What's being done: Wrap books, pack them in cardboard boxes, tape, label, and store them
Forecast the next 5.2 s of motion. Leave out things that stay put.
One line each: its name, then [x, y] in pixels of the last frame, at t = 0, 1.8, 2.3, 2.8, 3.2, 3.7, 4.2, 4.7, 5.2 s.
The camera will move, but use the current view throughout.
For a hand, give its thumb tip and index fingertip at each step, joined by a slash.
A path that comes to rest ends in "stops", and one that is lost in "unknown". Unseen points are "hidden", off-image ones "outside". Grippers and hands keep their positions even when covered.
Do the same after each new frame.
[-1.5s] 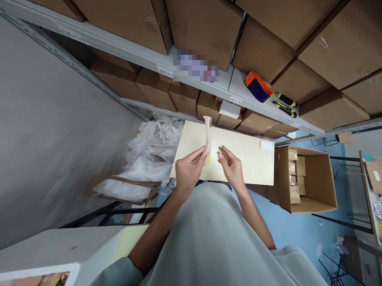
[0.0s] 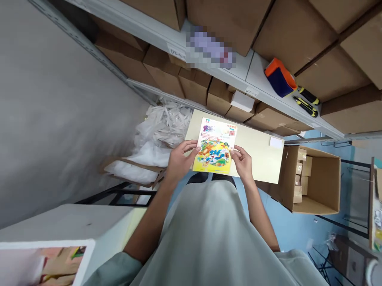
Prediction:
colorful picture book: [215, 146] [203, 130] stops
white foam wrapping sheet: hidden [136, 156] [127, 158] [115, 160] [129, 151] [225, 148] [234, 146] [242, 150] [238, 151]
left hand: [199, 148]/[197, 144] [151, 167]/[151, 165] [149, 171]/[149, 169] unknown
right hand: [230, 150]/[230, 147] [152, 158]/[152, 157] unknown

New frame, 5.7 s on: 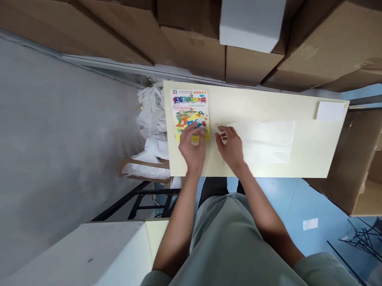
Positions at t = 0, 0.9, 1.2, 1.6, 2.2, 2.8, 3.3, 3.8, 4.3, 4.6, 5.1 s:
colorful picture book: [191, 116] [257, 134] [274, 139] [273, 138] [273, 138] [274, 139] [266, 140] [191, 112] [187, 110] [183, 113] [183, 113]
white foam wrapping sheet: [257, 142] [257, 142] [257, 142] [258, 139] [283, 141] [278, 142] [269, 143] [191, 115] [187, 112] [184, 116] [184, 116]
left hand: [203, 131]/[204, 129] [252, 143]/[244, 137] [265, 144]/[261, 139] [239, 140]/[227, 133] [285, 148]/[283, 148] [266, 141]/[260, 139] [264, 138]/[256, 137] [176, 120]/[177, 115] [171, 126]/[170, 115] [129, 76]/[137, 67] unknown
right hand: [219, 133]/[217, 128] [272, 144]/[269, 140] [287, 146]/[284, 144] [285, 145]/[287, 141] [293, 143]/[286, 142] [290, 142]/[285, 143] [285, 140]/[282, 143] [209, 119]/[208, 121] [205, 119]/[203, 119] [174, 81]/[176, 86] unknown

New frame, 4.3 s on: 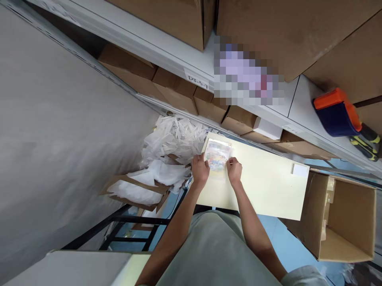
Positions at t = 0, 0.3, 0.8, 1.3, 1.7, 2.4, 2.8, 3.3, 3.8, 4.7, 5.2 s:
left hand: [205, 163]/[205, 154] [219, 145]/[221, 141] [258, 105]/[260, 106] [258, 102]/[264, 100] [259, 102]/[262, 102] [266, 106]/[268, 102] [224, 248]/[231, 239] outside outside outside outside
right hand: [229, 163]/[227, 162] [237, 151]/[234, 151] [277, 95]/[275, 112] [269, 98]/[269, 113] [266, 100]/[266, 111] [269, 103]/[268, 111] [227, 238]/[229, 222] outside outside unknown

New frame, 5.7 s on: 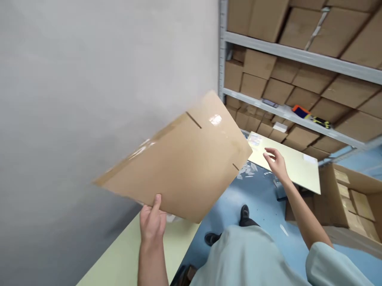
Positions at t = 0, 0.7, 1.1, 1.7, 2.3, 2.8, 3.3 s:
brown cardboard shipping box: [182, 163] [295, 150] [300, 141] [302, 132] [303, 130] [301, 131] [298, 134]
left hand: [160, 194]/[160, 189] [282, 145]/[270, 140] [283, 133]/[280, 129] [285, 122]/[284, 123] [292, 127]/[290, 127] [291, 127]/[289, 127] [294, 122]/[288, 116]
right hand: [264, 154]/[264, 151] [331, 164]/[332, 160] [330, 160]/[333, 157] [333, 144]/[325, 147] [326, 141]/[321, 139] [317, 135]/[312, 135] [312, 135]/[309, 141]

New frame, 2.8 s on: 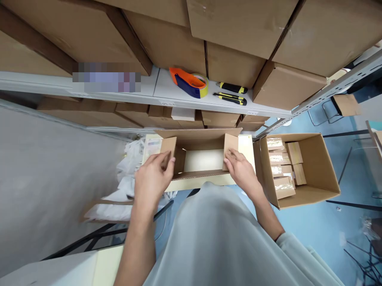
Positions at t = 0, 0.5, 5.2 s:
brown cardboard shipping box: [200, 153] [202, 149] [192, 158]
left hand: [173, 159]/[174, 153] [179, 137]/[164, 123] unknown
right hand: [225, 161]/[221, 154] [223, 147]/[225, 153] [226, 150]/[240, 138]

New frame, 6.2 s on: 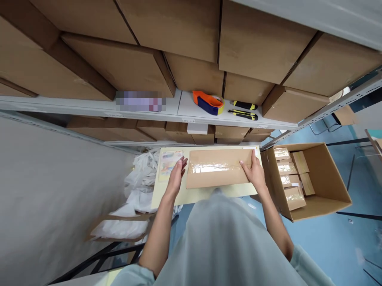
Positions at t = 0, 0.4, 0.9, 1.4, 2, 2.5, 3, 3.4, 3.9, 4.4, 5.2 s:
brown cardboard shipping box: [218, 168] [214, 175] [217, 187] stops
orange and blue tape dispenser: [208, 102] [208, 102] [202, 99] [217, 130] [217, 161] [217, 176] [219, 179] [249, 165] [233, 159] [227, 163] [225, 163]
left hand: [184, 159]/[186, 154] [199, 150]/[187, 136] [194, 108]/[201, 111] [210, 156]/[210, 152] [205, 186]/[206, 179] [203, 186]/[205, 181] [197, 178]/[204, 183] [177, 173]/[178, 174] [178, 167]/[180, 170] [177, 165]/[179, 169] [187, 163]/[187, 159]
right hand: [241, 160]/[252, 149] [234, 145]/[240, 132] [204, 109]/[207, 103] [212, 153]/[210, 140] [205, 185]/[202, 171] [220, 192]/[219, 185] [227, 198]/[229, 189] [251, 179]/[252, 174] [232, 167]/[243, 165] [225, 170]/[237, 168] [222, 171]/[235, 171]

